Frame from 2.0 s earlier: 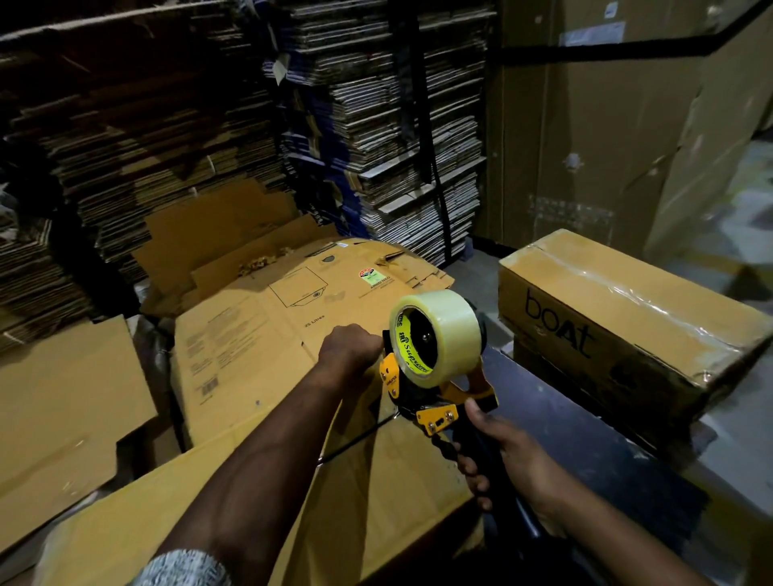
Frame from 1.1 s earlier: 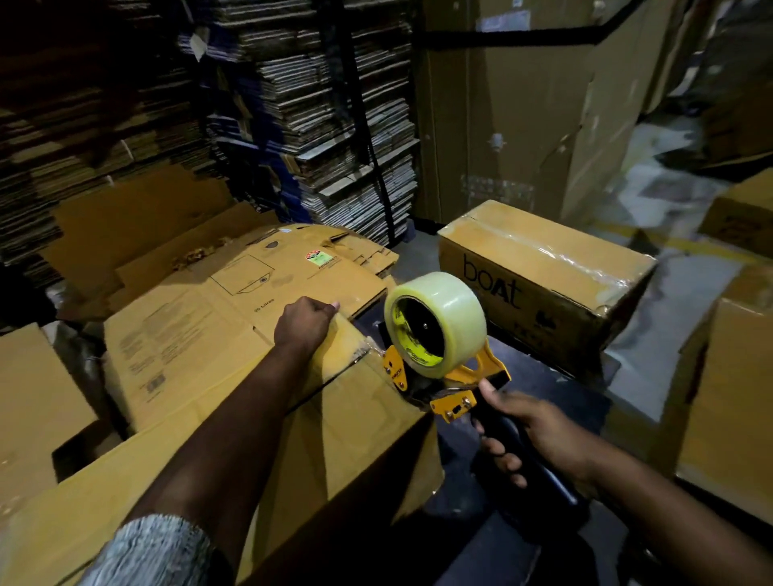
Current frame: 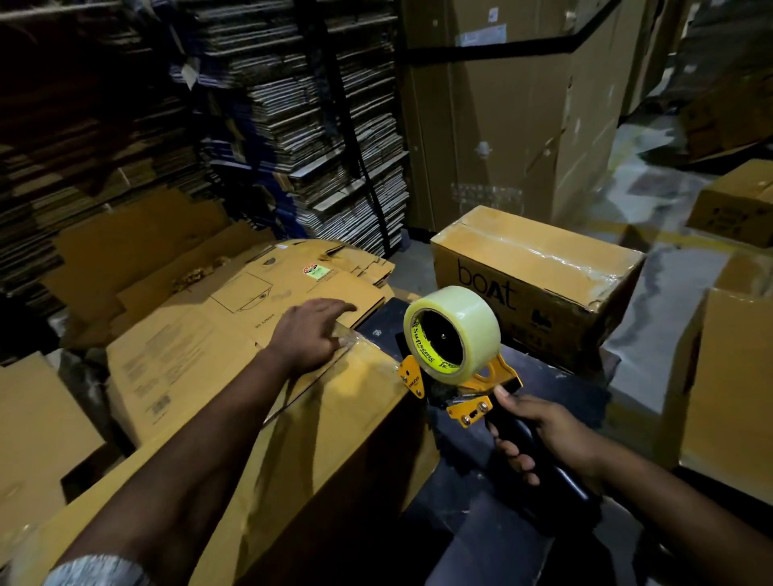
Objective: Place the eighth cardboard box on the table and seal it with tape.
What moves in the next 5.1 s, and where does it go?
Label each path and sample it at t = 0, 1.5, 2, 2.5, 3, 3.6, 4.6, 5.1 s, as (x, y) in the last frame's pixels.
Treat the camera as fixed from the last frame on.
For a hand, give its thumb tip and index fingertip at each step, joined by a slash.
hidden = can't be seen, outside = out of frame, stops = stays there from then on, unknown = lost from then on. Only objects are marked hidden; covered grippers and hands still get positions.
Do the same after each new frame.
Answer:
yellow tape dispenser with tape roll: (461, 375) (490, 421) (493, 428) (489, 423) (510, 417) (501, 392) (477, 394) (481, 389)
long brown cardboard box: (230, 477) (237, 481) (251, 462) (249, 455) (255, 448) (263, 445) (283, 455) (283, 455)
left hand: (346, 338)/(356, 308) (403, 364)/(410, 368) (422, 363)/(425, 372) (418, 377)/(424, 368) (430, 378)/(431, 379) (430, 372)/(420, 370) (416, 402)/(427, 370) (404, 362)/(393, 336)
right hand: (489, 390)/(491, 433) (542, 455)/(537, 478) (542, 470)/(531, 492) (527, 463)/(517, 489) (536, 445)/(541, 482) (521, 424)/(530, 421) (494, 423)/(521, 399) unknown

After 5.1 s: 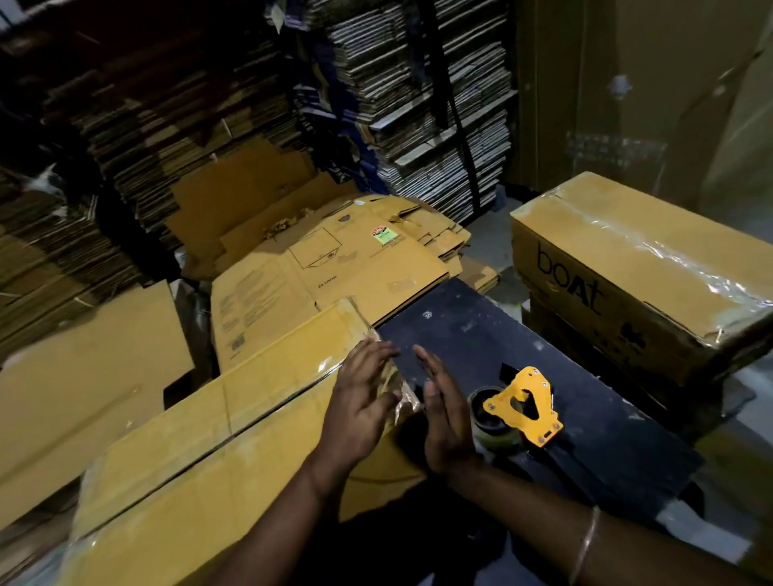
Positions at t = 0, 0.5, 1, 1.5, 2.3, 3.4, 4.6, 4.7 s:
long brown cardboard box: (254, 459) (250, 452) (268, 432) (261, 436) (244, 458) (226, 512) (200, 517) (199, 516)
left hand: (401, 388)/(400, 351) (358, 327)/(357, 306) (353, 298)/(357, 305) (347, 295)/(350, 302) (291, 356)/(295, 335) (72, 557)/(67, 526) (84, 558)/(84, 529) (78, 544)/(68, 517)

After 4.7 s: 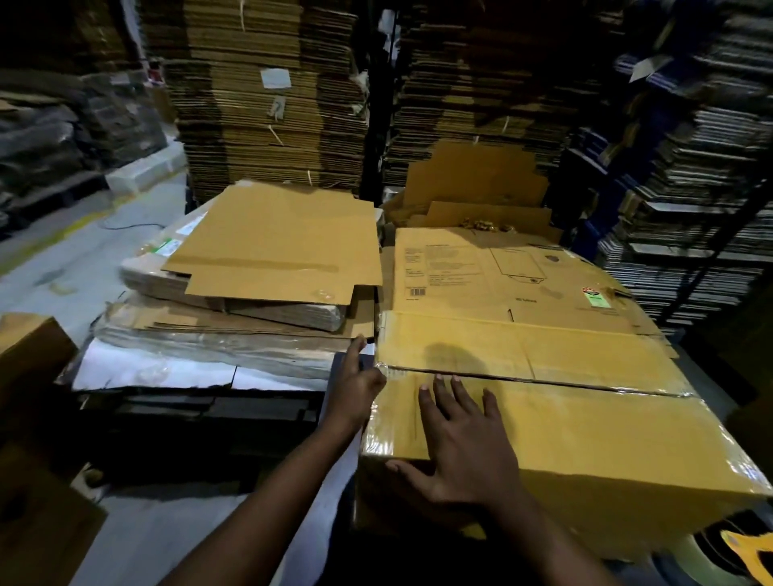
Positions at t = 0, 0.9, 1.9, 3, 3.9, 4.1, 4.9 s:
long brown cardboard box: (543, 431) (546, 431) (511, 422) (745, 452) hidden hidden hidden
left hand: (385, 367)/(371, 339) (389, 297)/(409, 313) (389, 386)/(386, 395) (727, 423)/(696, 342) unknown
right hand: (383, 462)/(429, 404) (381, 478)/(431, 408) (521, 435)/(514, 417) outside unknown

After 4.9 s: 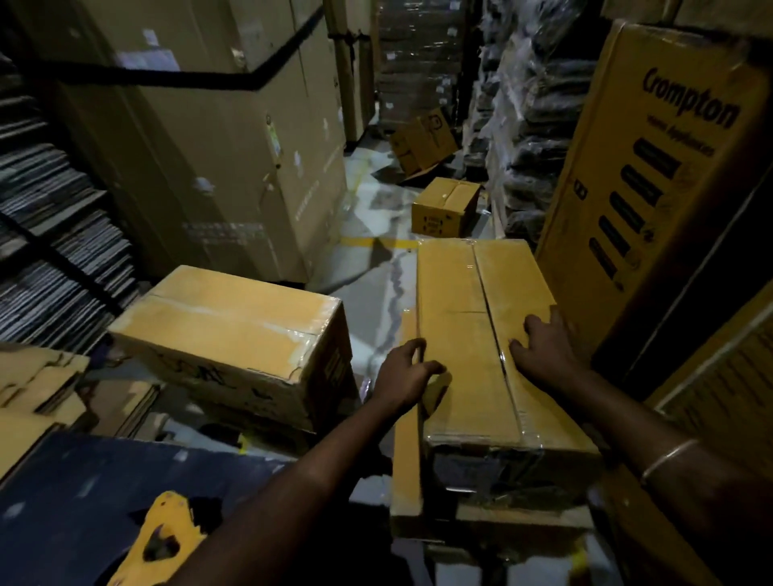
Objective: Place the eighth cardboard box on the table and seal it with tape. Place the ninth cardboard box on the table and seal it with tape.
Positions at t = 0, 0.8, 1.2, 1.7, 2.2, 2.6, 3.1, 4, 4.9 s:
left hand: (443, 366)/(425, 340) outside unknown
right hand: (509, 341)/(527, 337) outside unknown

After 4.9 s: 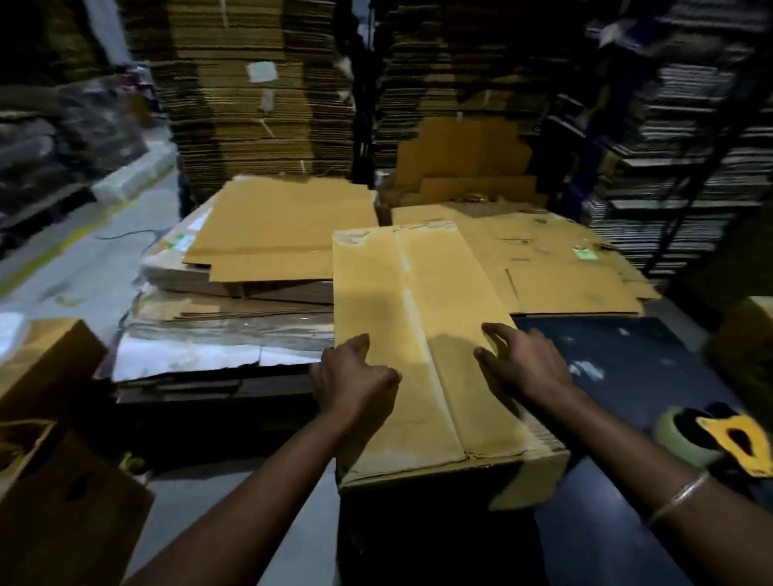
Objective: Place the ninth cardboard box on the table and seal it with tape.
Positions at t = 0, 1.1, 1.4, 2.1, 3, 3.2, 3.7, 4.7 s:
yellow tape dispenser with tape roll: (725, 443) (725, 443) (722, 443) (695, 415) (565, 276) (532, 279) (518, 288) (510, 298)
brown cardboard box with scuffed flaps: (432, 356) (523, 387) (525, 363) stops
left hand: (402, 368)/(368, 335) (631, 387)/(599, 343) (658, 399)/(635, 358) (663, 398)/(630, 358) (627, 237)/(603, 220) (590, 228)/(560, 230) (558, 214)/(550, 216) (560, 220)/(526, 246)
right hand: (477, 348)/(488, 322) (672, 380)/(681, 379) (709, 467)/outside (724, 451)/(728, 470) (606, 286)/(601, 317) (562, 293)/(556, 322) (558, 297)/(545, 325) (532, 283)/(547, 264)

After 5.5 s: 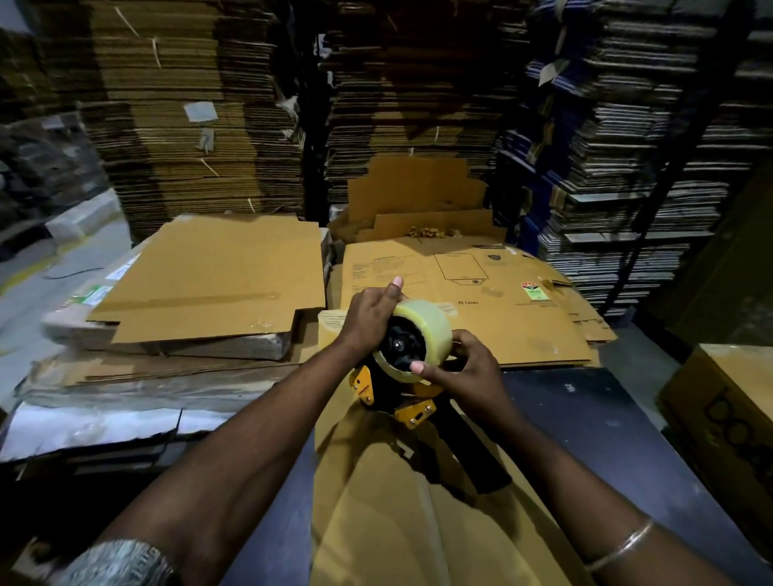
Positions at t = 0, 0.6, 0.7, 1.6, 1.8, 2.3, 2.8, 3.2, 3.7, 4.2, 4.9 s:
yellow tape dispenser with tape roll: (408, 369) (409, 336) (412, 333) (426, 314) (427, 312) (433, 338) (429, 319) (423, 318) (415, 317) (407, 320) (421, 378)
left hand: (400, 278)/(408, 307) (375, 235)/(403, 255) (354, 241)/(370, 253) (392, 361)/(395, 370) (385, 360)/(391, 363) (385, 346)/(390, 345) (393, 303)/(391, 305) (383, 294)/(385, 300) (386, 297)/(384, 305) (381, 308)/(391, 308) (393, 321)/(394, 294)
right hand: (409, 366)/(434, 337) (426, 357)/(423, 394) (426, 356)/(425, 392) (435, 337)/(430, 372) (436, 341)/(436, 374) (435, 368)/(427, 398) (431, 340)/(419, 374) (425, 336)/(412, 373) (417, 334)/(412, 375) (409, 336)/(410, 378) (421, 401)/(425, 457)

